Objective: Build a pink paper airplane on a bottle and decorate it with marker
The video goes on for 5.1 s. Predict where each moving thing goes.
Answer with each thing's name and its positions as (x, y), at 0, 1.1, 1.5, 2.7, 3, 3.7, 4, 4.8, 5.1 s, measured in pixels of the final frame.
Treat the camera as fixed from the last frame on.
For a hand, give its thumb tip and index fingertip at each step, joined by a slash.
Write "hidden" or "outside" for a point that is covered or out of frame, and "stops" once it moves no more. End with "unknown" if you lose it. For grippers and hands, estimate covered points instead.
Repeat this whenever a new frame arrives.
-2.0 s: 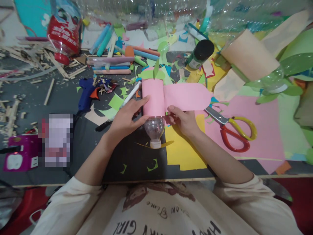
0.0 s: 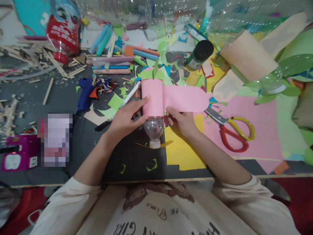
blue hot glue gun: (87, 89) (87, 89) (87, 89) (87, 89) (87, 89) (87, 89) (87, 89) (89, 87) (90, 81)
plastic bottle wrapped in pink paper: (153, 110) (153, 110) (153, 110) (153, 109) (155, 106) (158, 93) stops
rounded pink paper wing: (186, 99) (186, 99) (186, 99) (183, 99) (184, 96) (184, 83) stops
rounded pink paper wing: hidden hidden hidden (170, 119) (170, 119) (164, 116) (164, 87) (199, 104) (199, 103)
left hand: (148, 115)/(149, 98) (147, 115)/(149, 98) (147, 115)/(150, 98) (151, 119)/(148, 96) (157, 126)/(155, 102) (159, 120)/(151, 127) (148, 103)/(132, 115) (98, 99)/(83, 94) (100, 96)/(87, 87)
right hand: (164, 106)/(168, 119) (164, 106)/(168, 120) (163, 105)/(169, 121) (165, 127)/(164, 111) (165, 123)/(163, 108) (153, 136)/(152, 106) (178, 113)/(185, 87) (180, 104)/(182, 118) (176, 109)/(177, 118)

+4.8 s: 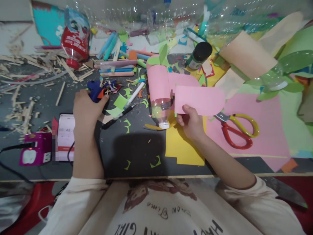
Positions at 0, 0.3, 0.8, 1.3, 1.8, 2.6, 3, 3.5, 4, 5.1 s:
blue hot glue gun: (96, 89) (98, 83) (134, 95) (136, 98) (135, 97) (133, 96) (132, 94) (129, 93) (126, 90) (123, 88)
rounded pink paper wing: (200, 101) (199, 100) (193, 97) (193, 98) (193, 98) (191, 101) (190, 102) (189, 103) (188, 104) (187, 105)
left hand: (104, 100)/(91, 95) (106, 96)/(95, 89) (137, 110)/(125, 99) (134, 110)/(127, 98) (134, 111)/(127, 97) (132, 110)/(125, 98) (131, 109)/(123, 97) (129, 107)/(122, 94) (128, 106)/(118, 95) (124, 104)/(116, 95)
right hand: (182, 101)/(183, 115) (177, 106)/(179, 115) (177, 104)/(175, 115) (177, 105)/(174, 116) (177, 105)/(173, 116) (172, 108)/(172, 118) (171, 110)/(172, 121) (170, 112)/(172, 121) (168, 114)/(171, 123) (167, 117)/(170, 122)

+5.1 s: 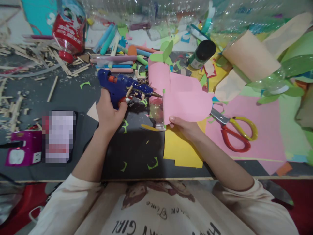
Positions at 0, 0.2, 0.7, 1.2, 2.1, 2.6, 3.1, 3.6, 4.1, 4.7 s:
blue hot glue gun: (120, 86) (119, 85) (117, 83) (116, 82) (91, 83) stops
plastic bottle wrapped in pink paper: (158, 90) (158, 90) (158, 90) (158, 90) (158, 90) (158, 90) (158, 90) (158, 93) (160, 110) (162, 110)
rounded pink paper wing: (185, 83) (185, 83) (185, 83) (185, 83) (185, 83) (185, 83) (185, 83) (185, 85) (192, 97) (189, 99)
rounded pink paper wing: (188, 106) (188, 106) (187, 107) (186, 107) (188, 98) (152, 117) (115, 88) (114, 86) (112, 88) (121, 100)
left hand: (122, 102)/(114, 92) (121, 102)/(113, 90) (121, 101)/(112, 89) (120, 99)/(111, 89) (103, 86)/(86, 83) (126, 111)/(138, 117) (116, 92)/(110, 91) (120, 90)/(110, 94) (120, 94)/(109, 100) (129, 106)/(118, 107)
right hand: (167, 118)/(169, 123) (168, 118)/(170, 122) (166, 119)/(168, 123) (166, 119)/(170, 125) (172, 113)/(176, 120) (155, 141)/(159, 139) (168, 110)/(174, 124) (172, 86)/(177, 99) (171, 104)/(176, 106) (173, 105)/(177, 114)

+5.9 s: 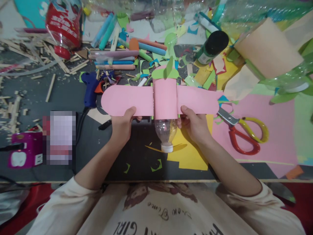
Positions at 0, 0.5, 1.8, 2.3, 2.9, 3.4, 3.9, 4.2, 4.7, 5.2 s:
plastic bottle wrapped in pink paper: (166, 111) (166, 111) (163, 111) (162, 112) (160, 114) stops
rounded pink paper wing: (198, 101) (198, 100) (204, 101) (202, 101) (196, 103) (197, 104) (197, 104) (196, 104) (197, 100) (192, 105)
left hand: (137, 108)/(127, 106) (138, 107)/(131, 107) (145, 108)/(140, 111) (145, 110)/(142, 113) (146, 110)/(141, 115) (144, 110)/(139, 115) (146, 110)/(140, 117) (146, 110)/(143, 118) (150, 114)/(143, 124) (152, 119)/(147, 132)
right hand: (178, 105)/(179, 117) (179, 105)/(180, 117) (176, 107)/(176, 120) (176, 108)/(176, 124) (171, 115)/(173, 126) (170, 117)/(173, 126) (169, 117)/(172, 125) (169, 117)/(172, 124) (171, 113)/(177, 125) (171, 116)/(160, 120)

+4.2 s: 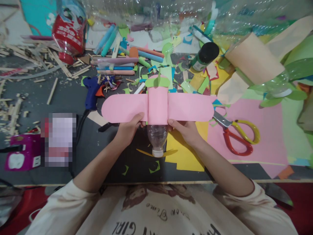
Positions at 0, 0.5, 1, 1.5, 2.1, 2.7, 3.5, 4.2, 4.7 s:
plastic bottle wrapped in pink paper: (157, 116) (160, 116) (158, 116) (160, 117) (160, 117) (160, 116) (170, 122) (166, 114) (167, 116)
rounded pink paper wing: (191, 107) (192, 103) (188, 108) (187, 107) (187, 108) (185, 105) (178, 80) (157, 91) (160, 87)
rounded pink paper wing: (125, 108) (125, 108) (127, 107) (126, 108) (128, 108) (128, 110) (155, 153) (158, 146) (157, 145)
left hand: (145, 113)/(142, 121) (148, 116)/(142, 126) (151, 121)/(145, 134) (159, 130)/(149, 135) (161, 130)/(151, 131) (162, 130)/(150, 132) (142, 125)/(141, 119) (141, 116)/(133, 98) (140, 121)/(138, 98)
right hand: (166, 119)/(169, 127) (168, 115)/(174, 127) (168, 119)/(158, 122) (168, 122)/(154, 125) (167, 122)/(151, 123) (165, 119)/(156, 124) (169, 101)/(184, 106) (166, 82)/(162, 83) (168, 75)/(171, 72)

